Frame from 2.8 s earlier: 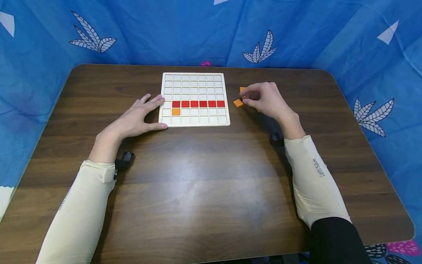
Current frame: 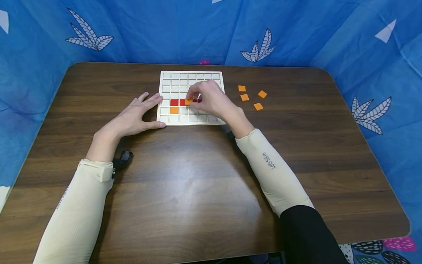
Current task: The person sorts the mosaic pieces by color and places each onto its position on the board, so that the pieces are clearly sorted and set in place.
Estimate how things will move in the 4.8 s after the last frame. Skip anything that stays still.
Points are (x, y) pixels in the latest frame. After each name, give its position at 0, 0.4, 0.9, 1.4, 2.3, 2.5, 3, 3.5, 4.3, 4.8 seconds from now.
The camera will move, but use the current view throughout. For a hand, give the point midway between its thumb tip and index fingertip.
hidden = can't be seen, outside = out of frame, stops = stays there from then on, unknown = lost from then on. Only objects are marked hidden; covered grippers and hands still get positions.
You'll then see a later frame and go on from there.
orange square tile: (189, 102) (186, 109) stops
orange square tile: (245, 98) (245, 98) (245, 98) (245, 98) hidden hidden (244, 98) (244, 99) (230, 99) (214, 104)
right hand: (187, 102) (183, 108) (182, 112) (186, 110) (234, 96) (241, 96) (245, 96) (244, 98) (230, 98) (212, 104)

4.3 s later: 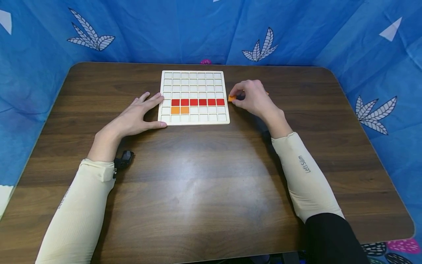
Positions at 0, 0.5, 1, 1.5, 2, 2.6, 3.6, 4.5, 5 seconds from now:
orange square tile: (231, 99) (215, 104) (195, 105) (194, 110) stops
orange square tile: (243, 88) (243, 88) (243, 88) (243, 88) (243, 88) (243, 88) (243, 89) (235, 93) (218, 100)
right hand: (231, 98) (213, 103) (193, 107) (191, 109) (192, 110) (203, 102) (240, 86) (235, 92) (218, 99)

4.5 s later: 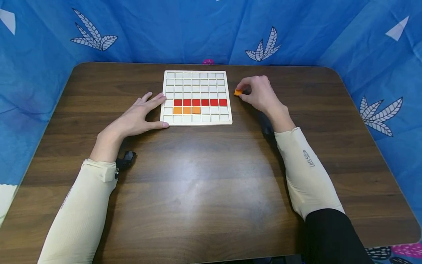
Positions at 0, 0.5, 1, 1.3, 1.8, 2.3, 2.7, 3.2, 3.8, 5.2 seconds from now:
orange square tile: (238, 93) (221, 100) (210, 108) (208, 110) stops
right hand: (238, 92) (221, 99) (208, 107) (206, 110) (203, 113) (199, 114) (199, 114) (216, 103) (257, 88) (264, 96)

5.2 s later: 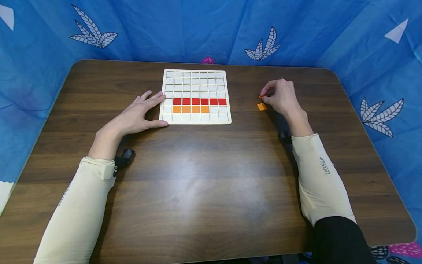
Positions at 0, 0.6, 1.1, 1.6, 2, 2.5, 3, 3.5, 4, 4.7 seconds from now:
orange square tile: (263, 96) (248, 99) (230, 105) (217, 109) (215, 108) stops
right hand: (263, 95) (247, 97) (229, 103) (215, 109) (212, 109) (209, 112) (216, 107) (248, 99) (263, 98) (260, 102)

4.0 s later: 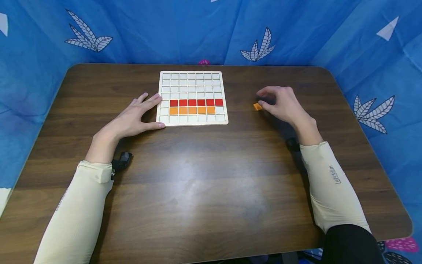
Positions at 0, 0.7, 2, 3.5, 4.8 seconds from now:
orange square tile: (258, 106) (257, 106) (259, 106) (222, 108) (220, 110)
right hand: (259, 98) (257, 103) (260, 105) (220, 109) (218, 112)

